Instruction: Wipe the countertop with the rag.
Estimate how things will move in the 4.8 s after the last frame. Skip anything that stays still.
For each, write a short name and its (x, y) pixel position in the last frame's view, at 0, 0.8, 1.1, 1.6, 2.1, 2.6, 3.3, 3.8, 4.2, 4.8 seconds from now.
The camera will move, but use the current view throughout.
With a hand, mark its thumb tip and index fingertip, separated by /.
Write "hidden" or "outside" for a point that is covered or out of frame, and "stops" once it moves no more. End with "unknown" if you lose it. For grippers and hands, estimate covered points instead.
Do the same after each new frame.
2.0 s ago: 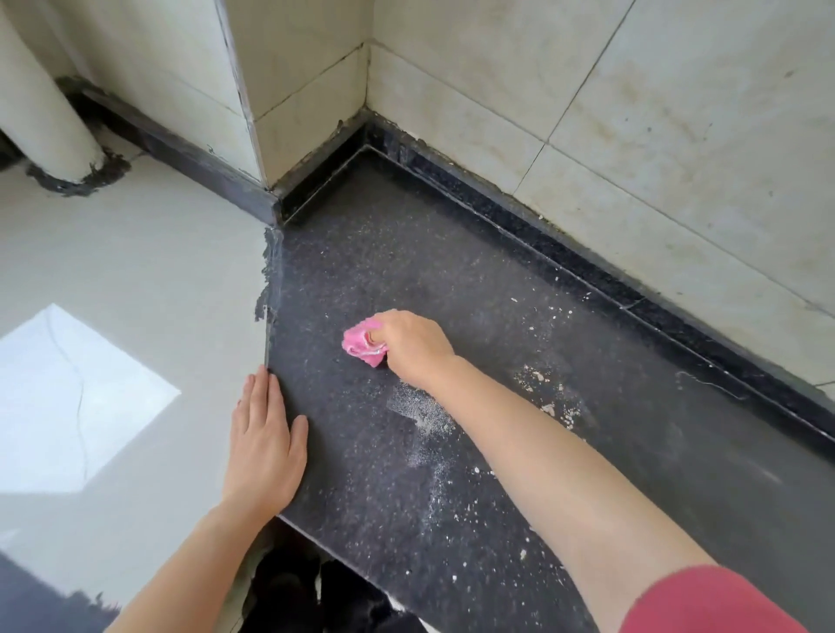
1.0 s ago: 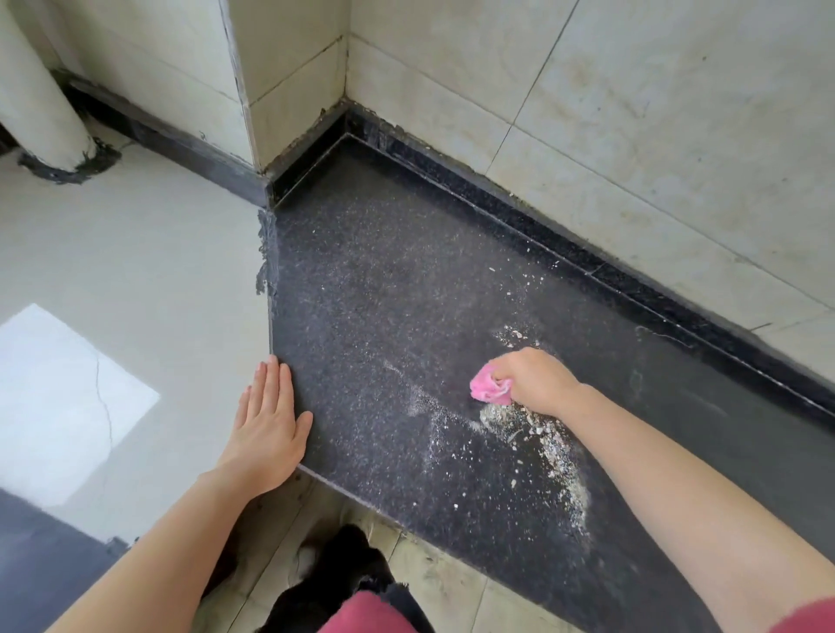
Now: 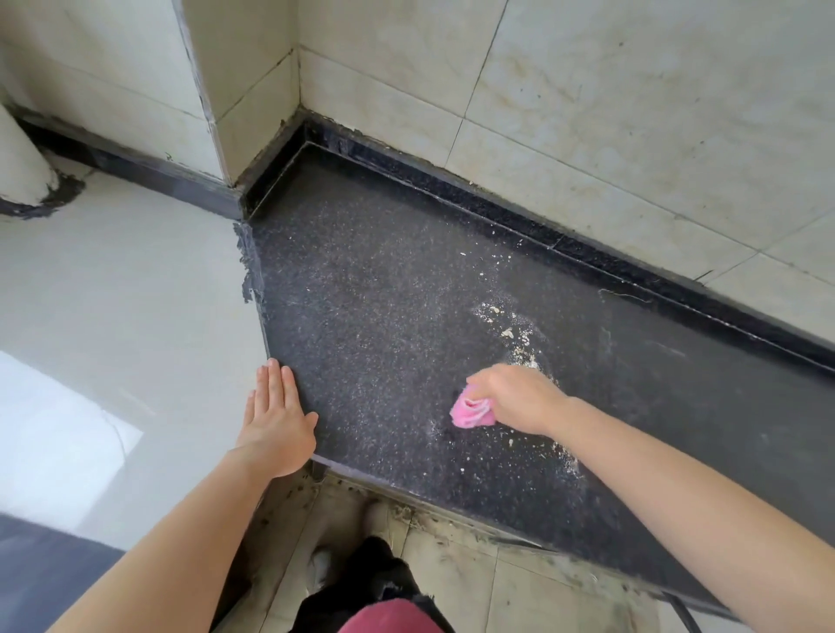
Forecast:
pink rag: (472, 409) (425, 460) (483, 471) (529, 253) (453, 211) (485, 226) (506, 270) (504, 292) (448, 209) (497, 294)
left hand: (312, 406)/(283, 364) (312, 410)/(285, 367) (314, 412)/(285, 366) (422, 341)/(396, 320) (409, 303)/(384, 288) stops
right hand: (494, 407)/(494, 419) (444, 454)/(430, 449) (506, 476)/(489, 478) (539, 265)/(543, 274) (474, 215)/(456, 201) (506, 227)/(481, 219) (524, 270)/(502, 269) (521, 301)/(496, 291) (466, 220)/(446, 200) (508, 291)/(494, 297)

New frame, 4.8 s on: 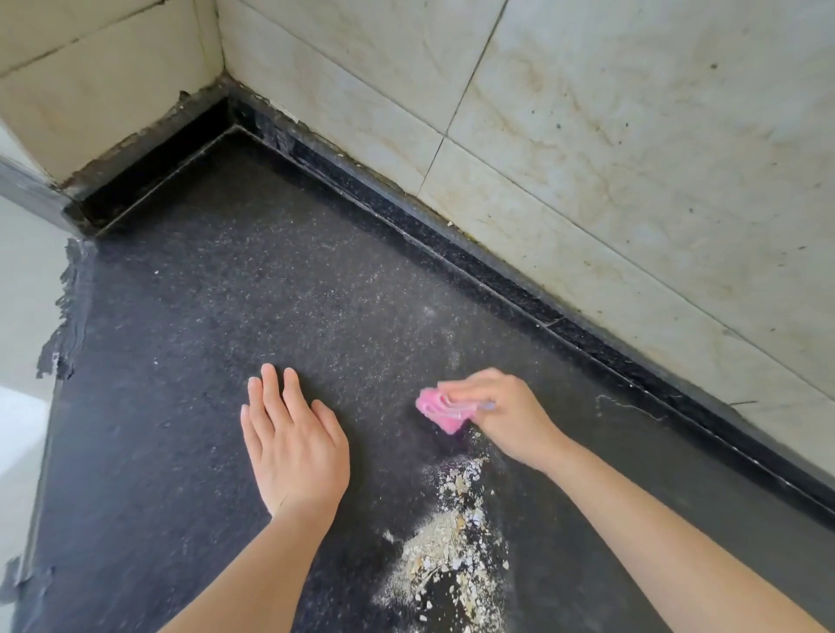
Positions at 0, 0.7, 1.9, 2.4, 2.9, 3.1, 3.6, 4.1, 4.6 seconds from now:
pink rag: (444, 409) (452, 534) (512, 563) outside outside outside outside (391, 509) (433, 535)
pile of pale crumbs: (446, 546) (450, 596) (432, 616) (432, 616) (432, 616) (432, 616) (432, 616) (426, 606) outside
left hand: (310, 404)/(281, 374) (314, 413)/(283, 375) outside/(276, 569) outside/(281, 568) stops
right hand: (462, 402)/(436, 416) (483, 540)/(444, 510) (526, 611)/(512, 563) outside outside outside outside/(513, 619) (428, 529)/(391, 502) (451, 527)/(422, 533)

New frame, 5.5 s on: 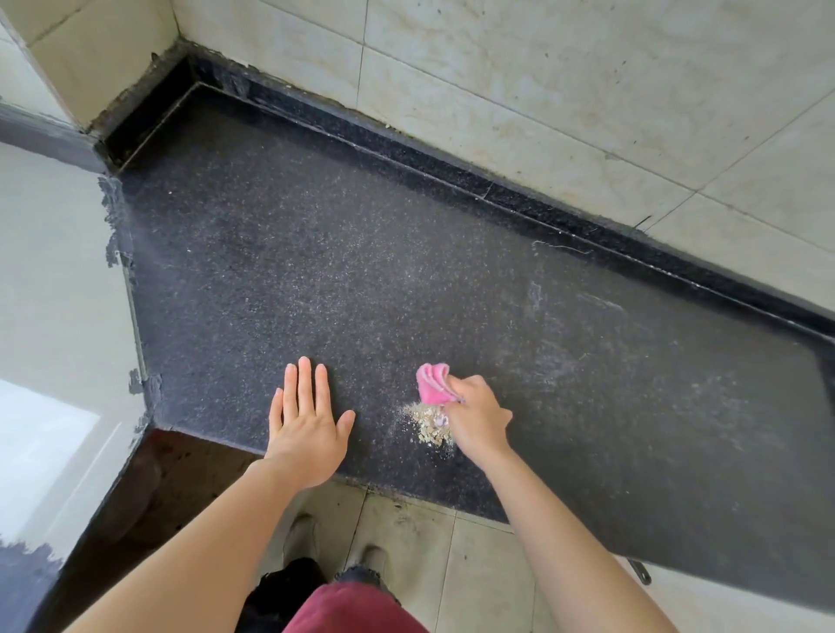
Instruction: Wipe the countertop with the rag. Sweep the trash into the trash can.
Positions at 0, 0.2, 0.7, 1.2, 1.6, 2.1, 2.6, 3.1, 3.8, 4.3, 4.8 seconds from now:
pink rag: (436, 384) (429, 397) (436, 421) (394, 420) (372, 548) outside hidden outside outside hidden outside
pile of pale crumbs: (429, 423) (423, 440) (411, 440) (415, 450) stops
left hand: (348, 404)/(316, 362) (348, 403)/(316, 362) (348, 404)/(314, 362) (327, 444)/(315, 395) outside/(276, 587) outside unknown
right hand: (452, 399)/(430, 405) (442, 410)/(424, 415) (443, 441)/(420, 428) (416, 415)/(385, 425) (405, 546)/(352, 541) outside unknown

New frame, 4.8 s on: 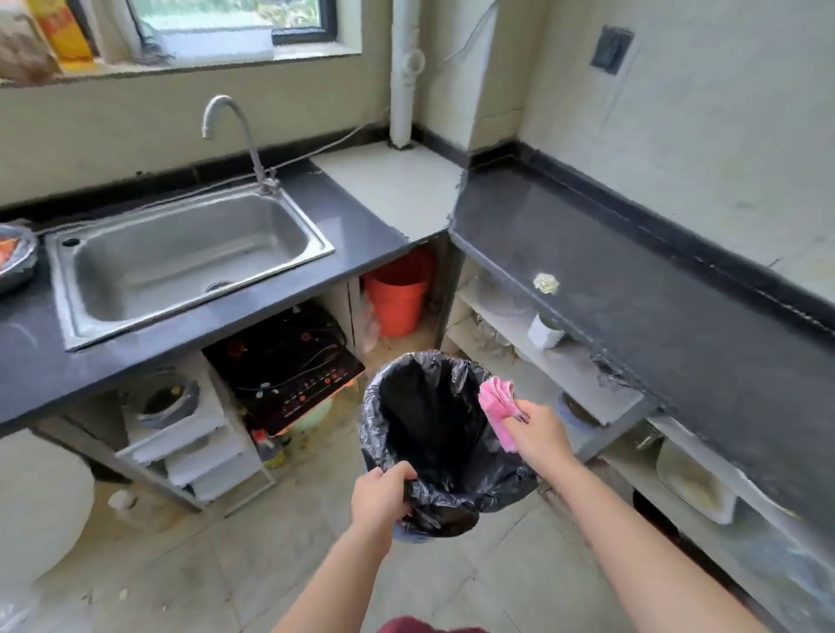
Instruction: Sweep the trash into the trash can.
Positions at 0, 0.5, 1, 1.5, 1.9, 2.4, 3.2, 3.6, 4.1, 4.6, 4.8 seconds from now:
pink rag: (500, 406) (582, 320) (588, 266) (549, 269) (516, 280) (546, 285) (468, 292) (365, 367) (61, 599) outside outside
trash can with black liner: (441, 437) (496, 357) (485, 335) (493, 331) (491, 325) (498, 320) (461, 320) (355, 387) (59, 630) outside outside
pile of pale crumbs: (545, 283) (545, 283) (545, 283) (544, 281) (506, 294) outside stops
left hand: (413, 473)/(410, 476) (470, 344)/(462, 347) (464, 310)/(451, 313) (476, 308)/(466, 311) (474, 311)/(469, 307) (475, 310)/(469, 306) (444, 333)/(437, 331) (332, 417)/(325, 421) outside outside outside
right hand: (503, 416)/(499, 426) (585, 330)/(582, 338) (589, 269)/(582, 275) (561, 283)/(552, 269) (526, 289)/(513, 274) (560, 295)/(549, 285) (466, 294)/(460, 297) (358, 372)/(371, 384) (62, 605)/(80, 617) outside outside

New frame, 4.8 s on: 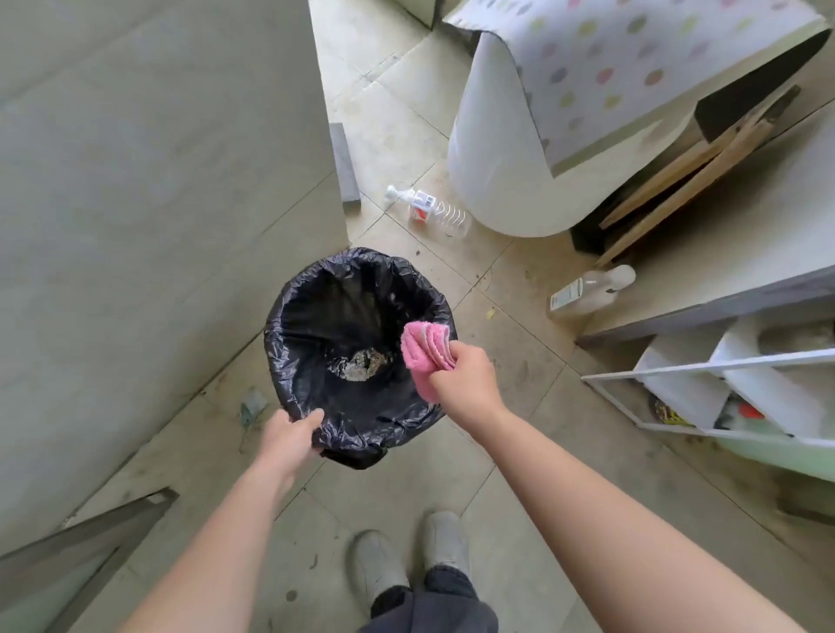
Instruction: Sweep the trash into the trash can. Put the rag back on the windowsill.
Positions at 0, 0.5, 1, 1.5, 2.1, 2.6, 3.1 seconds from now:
pink rag: (425, 354) (453, 345) outside hidden hidden hidden hidden
trash can with black liner: (359, 352) (336, 354) hidden hidden hidden hidden hidden
left hand: (321, 413)/(317, 412) (329, 402)/(310, 391) unknown
right hand: (435, 376)/(440, 379) (458, 378)/(456, 371) outside unknown

